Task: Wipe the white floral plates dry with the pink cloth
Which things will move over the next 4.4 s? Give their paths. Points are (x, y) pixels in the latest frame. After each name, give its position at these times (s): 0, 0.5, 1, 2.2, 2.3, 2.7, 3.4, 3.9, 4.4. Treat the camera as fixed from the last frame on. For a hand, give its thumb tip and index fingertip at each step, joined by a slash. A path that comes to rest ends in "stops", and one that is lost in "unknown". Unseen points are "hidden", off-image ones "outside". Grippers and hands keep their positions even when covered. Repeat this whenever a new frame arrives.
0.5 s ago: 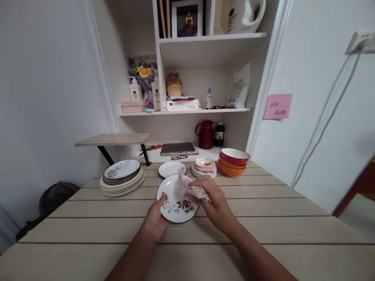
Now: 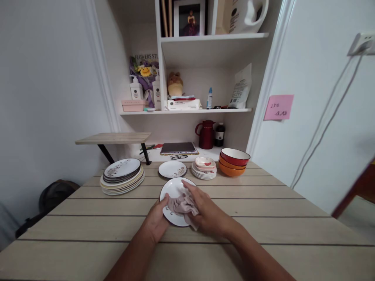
white floral plate: (180, 201) (182, 205) (185, 206) (189, 211) (189, 211) (190, 213) (187, 205) stops
pink cloth: (185, 205) (181, 214) (181, 202) (179, 199) (177, 199) (184, 215) (176, 200) (192, 194) (181, 184)
left hand: (173, 194)/(179, 190) (176, 196)/(179, 192) (175, 193)/(183, 191) (171, 190)/(186, 191) (169, 190)/(186, 191) (172, 191)/(189, 196) (170, 190)/(183, 190) stops
right hand: (194, 215)/(183, 184) (188, 208)/(178, 200) (187, 203)/(177, 197) (185, 196)/(177, 188) (180, 202)/(173, 191) (193, 223)/(180, 224) (177, 201)/(169, 199) (198, 208)/(188, 192) (184, 196)/(174, 186)

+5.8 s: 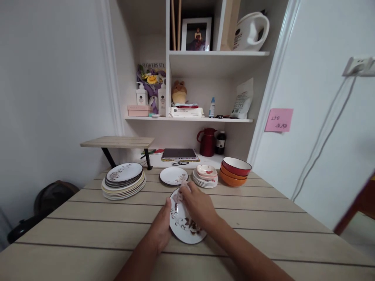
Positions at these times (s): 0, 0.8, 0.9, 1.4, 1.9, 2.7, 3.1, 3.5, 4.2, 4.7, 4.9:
white floral plate: (189, 215) (189, 212) (190, 212) (190, 214) (188, 211) (187, 211) (190, 204) (184, 205) (187, 214) (185, 211) (185, 211)
pink cloth: (180, 195) (188, 196) (194, 196) (179, 215) (200, 214) (194, 218) (189, 191) (188, 189) (189, 195) (184, 235) (194, 211)
left hand: (173, 197)/(183, 195) (173, 197)/(185, 196) (173, 197)/(185, 196) (170, 197)/(185, 201) (173, 198)/(183, 196) (169, 196)/(184, 195) (175, 198)/(181, 192) (169, 194)/(183, 191) (179, 202)/(184, 199) (171, 197)/(182, 197) (174, 198)/(183, 197)
right hand: (186, 198)/(182, 193) (194, 199)/(191, 193) (197, 196)/(196, 191) (179, 224)/(170, 218) (206, 213)/(199, 210) (205, 230)/(192, 220) (194, 199)/(187, 188) (192, 204)/(185, 193) (188, 204)/(185, 191) (190, 244)/(189, 235) (197, 214)/(194, 201)

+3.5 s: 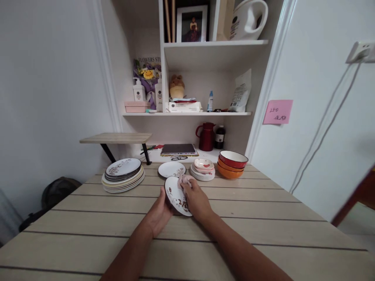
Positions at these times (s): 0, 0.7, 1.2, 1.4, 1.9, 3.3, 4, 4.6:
white floral plate: (180, 197) (182, 205) (181, 202) (181, 203) (184, 204) stops
pink cloth: (185, 182) (185, 188) (180, 224) (189, 203) (172, 218) (186, 189) (193, 207) (174, 206)
left hand: (165, 187)/(179, 184) (174, 194)/(180, 191) (167, 190)/(178, 190) (170, 191)/(179, 189) (167, 189)/(181, 192) (171, 191)/(183, 189) (175, 196)/(181, 191) (166, 189)/(183, 192)
right hand: (188, 196)/(181, 186) (184, 196)/(182, 184) (184, 232)/(184, 224) (193, 205)/(190, 193) (177, 222)/(171, 215) (191, 191)/(186, 186) (199, 209)/(190, 207) (174, 214)/(167, 205)

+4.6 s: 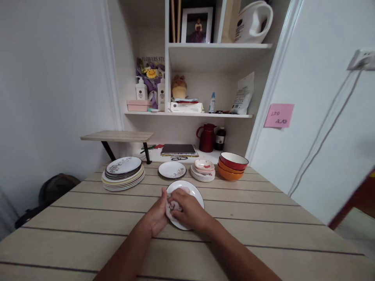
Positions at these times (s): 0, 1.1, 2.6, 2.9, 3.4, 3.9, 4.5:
pink cloth: (175, 205) (181, 189) (171, 212) (186, 198) (170, 216) (192, 209) (176, 198)
right hand: (174, 214)/(168, 204) (184, 191)/(177, 185) (175, 207)/(169, 200) (192, 195)/(189, 191) (174, 210)/(172, 205) (198, 208)/(195, 204) (180, 195)/(180, 189)

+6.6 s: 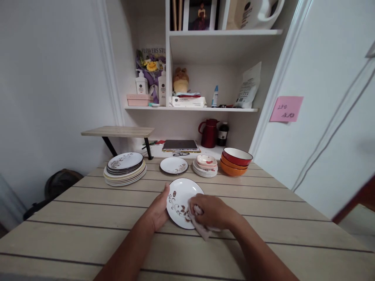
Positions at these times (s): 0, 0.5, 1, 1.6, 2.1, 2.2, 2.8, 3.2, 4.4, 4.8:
pink cloth: (198, 219) (182, 194) (195, 220) (178, 192) (193, 196) (192, 211) (190, 193) (178, 218) (194, 199) (182, 221)
right hand: (200, 218)/(194, 215) (182, 190)/(180, 185) (195, 226)/(189, 224) (176, 207)/(169, 183) (200, 207)/(190, 203) (197, 216)/(186, 210) (192, 199)/(188, 188) (178, 225)/(172, 212) (197, 196)/(192, 189) (182, 223)/(173, 215)

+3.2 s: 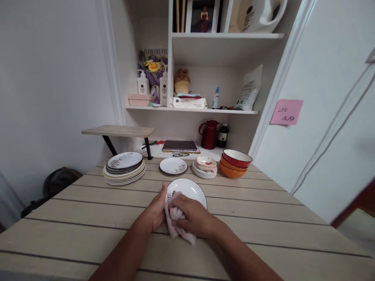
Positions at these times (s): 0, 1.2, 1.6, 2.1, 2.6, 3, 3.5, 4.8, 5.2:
pink cloth: (176, 219) (193, 200) (181, 221) (197, 206) (177, 216) (201, 213) (179, 206) (202, 216) (179, 212)
right hand: (176, 226)/(170, 213) (196, 197)/(191, 189) (181, 224)/(172, 215) (200, 198)/(194, 194) (178, 211)/(171, 205) (201, 204)/(198, 201) (179, 201)/(175, 195) (199, 207)/(197, 205) (176, 205)/(174, 202)

